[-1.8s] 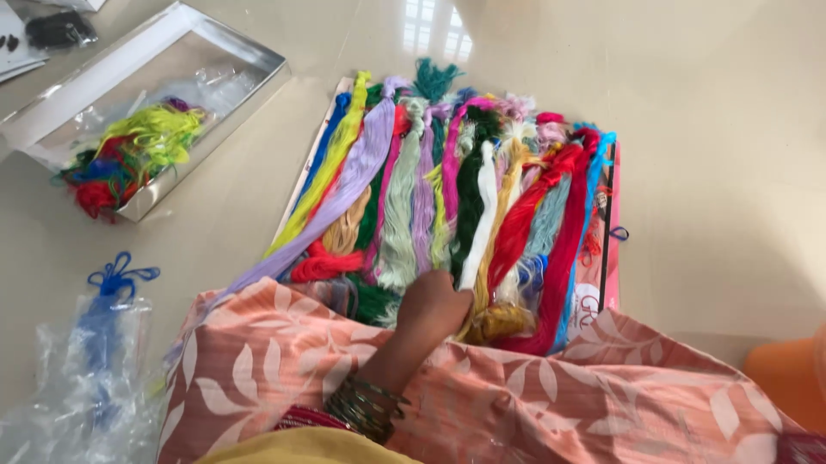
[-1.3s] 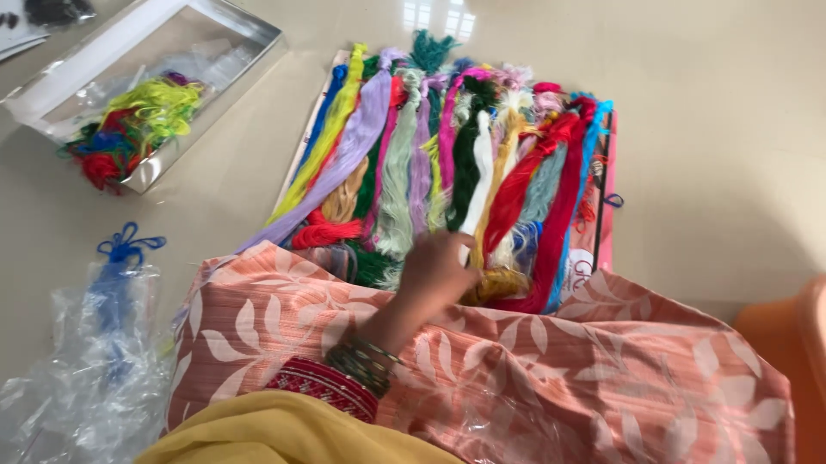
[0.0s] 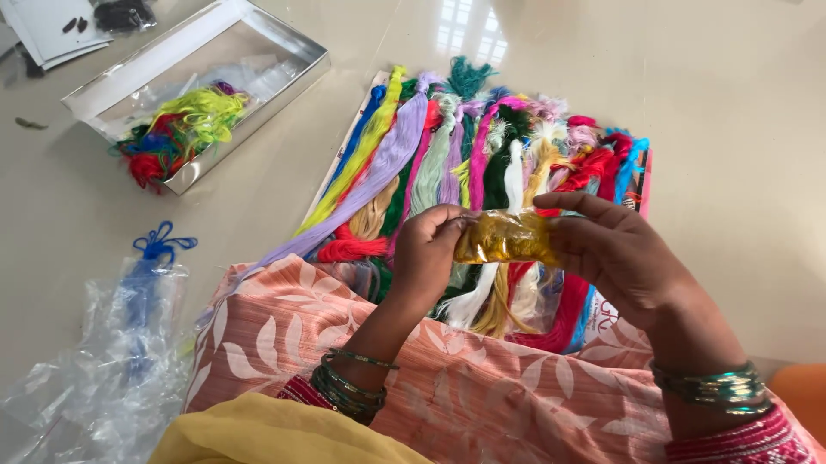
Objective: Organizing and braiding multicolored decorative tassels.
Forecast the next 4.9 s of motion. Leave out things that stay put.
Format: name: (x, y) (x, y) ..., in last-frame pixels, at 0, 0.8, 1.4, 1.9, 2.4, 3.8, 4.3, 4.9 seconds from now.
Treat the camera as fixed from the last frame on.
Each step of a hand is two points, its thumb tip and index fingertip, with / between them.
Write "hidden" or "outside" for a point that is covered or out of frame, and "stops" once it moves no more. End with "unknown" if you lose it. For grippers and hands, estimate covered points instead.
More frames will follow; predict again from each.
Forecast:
golden yellow thread tassel: (511, 238) (489, 242) (571, 222) (555, 225) (489, 240) (529, 234) (520, 246) (507, 263)
small clear plastic wrapper: (501, 237) (478, 236) (464, 229) (495, 341) (483, 341) stops
left hand: (460, 218)/(475, 218) (455, 213)/(472, 213) (418, 210)/(433, 206) (516, 291)/(526, 321) (483, 232)/(503, 225) (516, 255)/(516, 200) (502, 253)/(509, 211) (489, 226)/(499, 232)
right hand: (560, 219)/(538, 205) (513, 247)/(523, 208) (609, 202)/(617, 191) (612, 205)/(604, 193) (528, 300)/(508, 291) (547, 212)/(534, 209) (536, 214)/(520, 221) (538, 212)/(521, 212)

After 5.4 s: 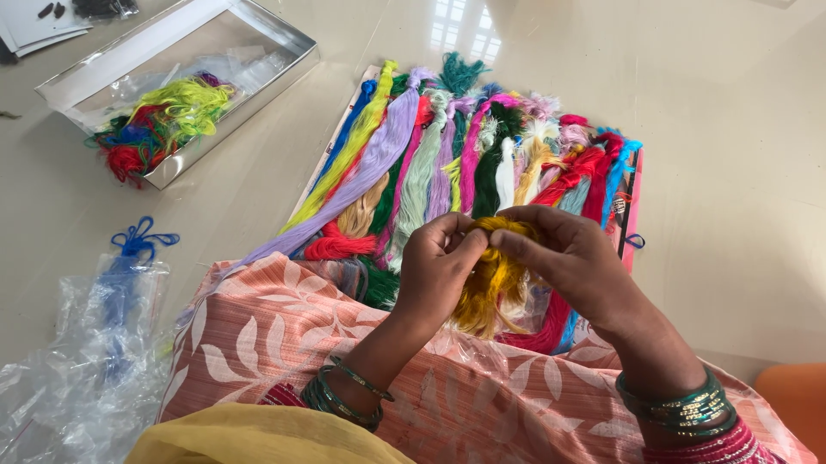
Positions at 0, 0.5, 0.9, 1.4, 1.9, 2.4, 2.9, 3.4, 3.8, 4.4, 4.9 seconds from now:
golden yellow thread tassel: (492, 271) (496, 274) (497, 277) (499, 277) (500, 274) (503, 272) (501, 278) (503, 297) (504, 275) (504, 271) (503, 278)
left hand: (482, 231)/(486, 237) (494, 243)/(493, 247) (500, 246)/(497, 247) (510, 256)/(502, 237) (504, 250)/(498, 237) (508, 252)/(498, 233) (505, 254)/(498, 246) (508, 255)/(513, 252) (499, 245)/(505, 243) (493, 240)/(494, 238) (485, 237)/(493, 246)
right hand: (509, 236)/(499, 219) (511, 241)/(499, 226) (517, 240)/(503, 231) (521, 227)/(509, 228) (519, 225)/(510, 225) (518, 224)/(508, 226) (513, 235)/(510, 248) (509, 231)/(497, 244) (526, 247)/(508, 245) (522, 238)/(505, 237) (522, 229)/(517, 216)

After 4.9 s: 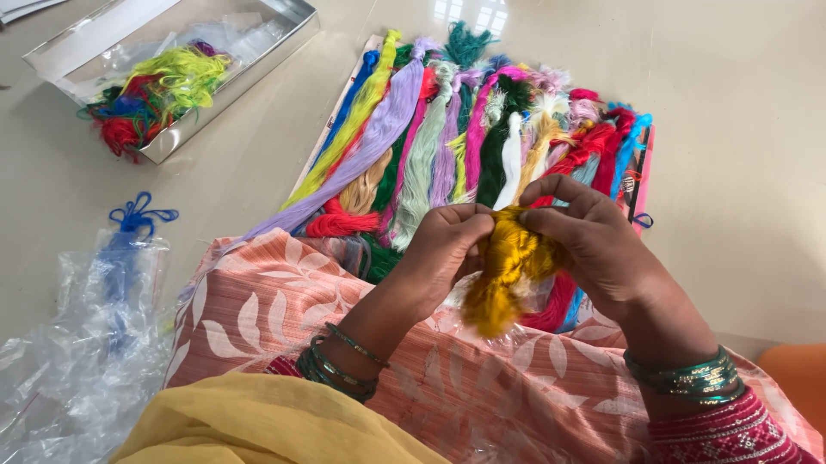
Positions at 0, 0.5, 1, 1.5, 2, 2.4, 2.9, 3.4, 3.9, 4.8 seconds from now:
golden yellow thread tassel: (508, 262) (500, 250) (491, 248) (475, 236) (486, 231) (492, 236) (494, 241) (516, 233) (508, 214) (546, 216)
left hand: (491, 220)/(499, 229) (483, 222)/(491, 209) (476, 219)/(485, 204) (465, 212)/(463, 193) (493, 218)/(481, 191) (463, 214)/(470, 191) (456, 204)/(478, 192) (463, 211)/(473, 202) (433, 175)/(443, 186) (441, 285)/(436, 279)
right hand: (529, 212)/(524, 199) (532, 210)/(520, 199) (520, 211)/(514, 200) (504, 231)/(497, 223) (487, 239)/(494, 191) (514, 234)/(505, 199) (525, 198)/(489, 218) (594, 208)/(572, 197) (584, 219)/(567, 208) (654, 158)/(649, 145)

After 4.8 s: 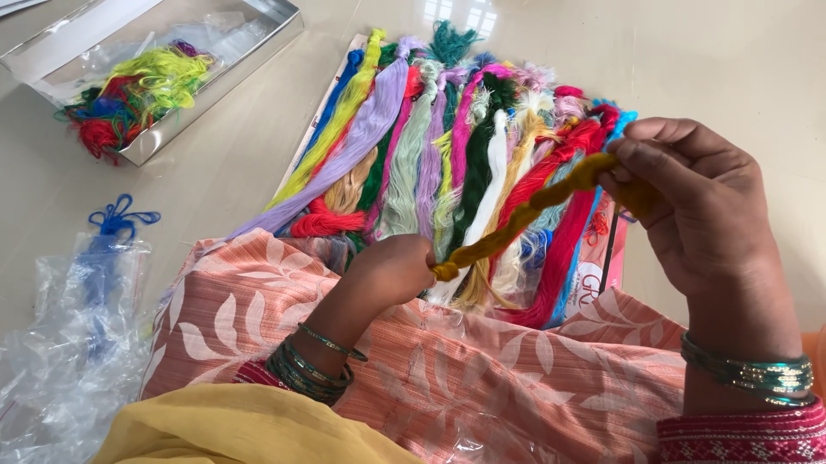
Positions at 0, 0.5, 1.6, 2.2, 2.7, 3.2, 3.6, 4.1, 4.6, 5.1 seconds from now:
golden yellow thread tassel: (534, 209) (510, 236) (474, 251) (480, 247) (524, 210) (538, 205) (548, 206) (538, 228) (526, 238) (514, 237)
left hand: (432, 280)/(428, 274) (503, 280)/(501, 224) (486, 271)/(489, 253) (488, 263)/(490, 236) (488, 268)/(488, 258) (476, 271)/(475, 270) (478, 264)/(477, 266) (488, 303)/(483, 298) (490, 314)/(488, 299) (488, 300)/(489, 287)
right hand: (639, 148)/(634, 136) (550, 220)/(523, 211) (490, 249)/(472, 202) (490, 249)/(472, 224) (578, 169)/(569, 167) (637, 132)/(631, 129) (667, 118)/(659, 121) (591, 144)/(581, 147) (560, 161)/(550, 160) (552, 165)/(543, 164)

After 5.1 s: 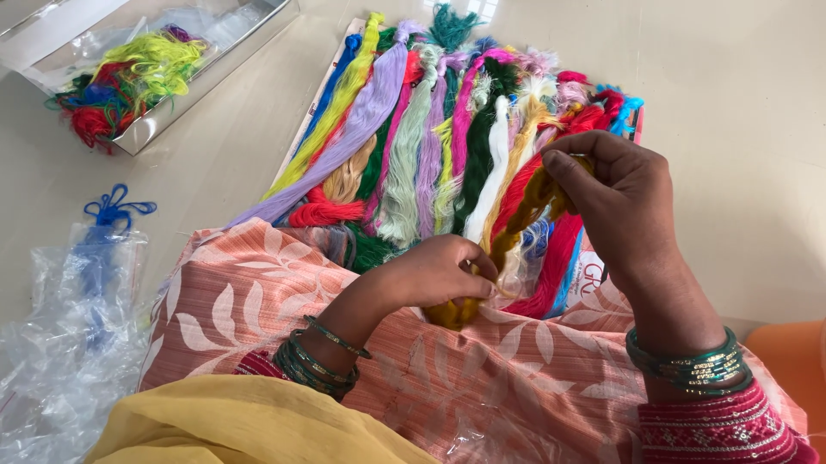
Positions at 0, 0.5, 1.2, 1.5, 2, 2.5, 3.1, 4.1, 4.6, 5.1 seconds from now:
golden yellow thread tassel: (515, 229) (509, 220) (513, 215) (514, 215) (475, 269) (464, 268) (462, 267) (468, 249) (468, 256) (479, 246)
left hand: (489, 293)/(490, 280) (495, 267)/(499, 256) (506, 277)/(511, 270) (505, 271)/(509, 267) (494, 237)/(496, 241) (471, 199)/(473, 205) (459, 209)/(466, 206) (490, 239)/(507, 233) (493, 266)/(500, 246) (501, 258)/(507, 239)
right hand: (553, 156)/(544, 155) (529, 179)/(521, 177) (532, 179)/(526, 175) (528, 180)/(522, 176) (538, 189)/(536, 184) (493, 258)/(505, 251) (499, 226)/(508, 224) (564, 156)/(557, 144) (503, 211)/(482, 192) (523, 178)/(507, 178)

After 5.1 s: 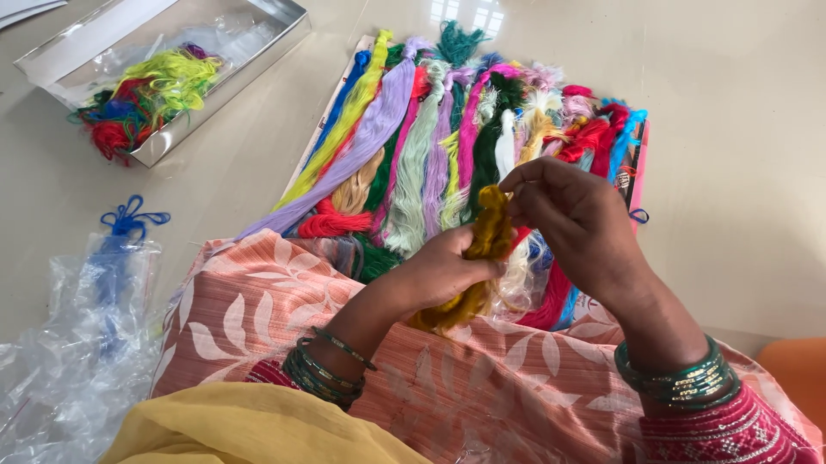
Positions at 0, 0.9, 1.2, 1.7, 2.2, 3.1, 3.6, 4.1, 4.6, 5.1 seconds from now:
golden yellow thread tassel: (480, 255) (485, 246) (469, 236) (488, 195) (555, 180) (554, 180) (531, 196) (508, 221) (501, 233) (494, 252)
left hand: (503, 267)/(509, 249) (488, 214)/(503, 207) (469, 203)/(486, 190) (468, 202)/(480, 188) (484, 270)/(479, 237) (479, 233)/(500, 239) (472, 253)/(467, 253) (492, 220)/(507, 227) (484, 201)/(502, 208) (484, 197)/(516, 210)
right hand: (524, 188)/(508, 188) (540, 178)/(530, 151) (494, 208)/(489, 169) (510, 219)/(503, 189) (639, 137)/(636, 101) (628, 144)/(626, 113) (573, 167)/(565, 142) (508, 217)/(490, 191) (502, 225)/(486, 206) (501, 233)/(483, 221)

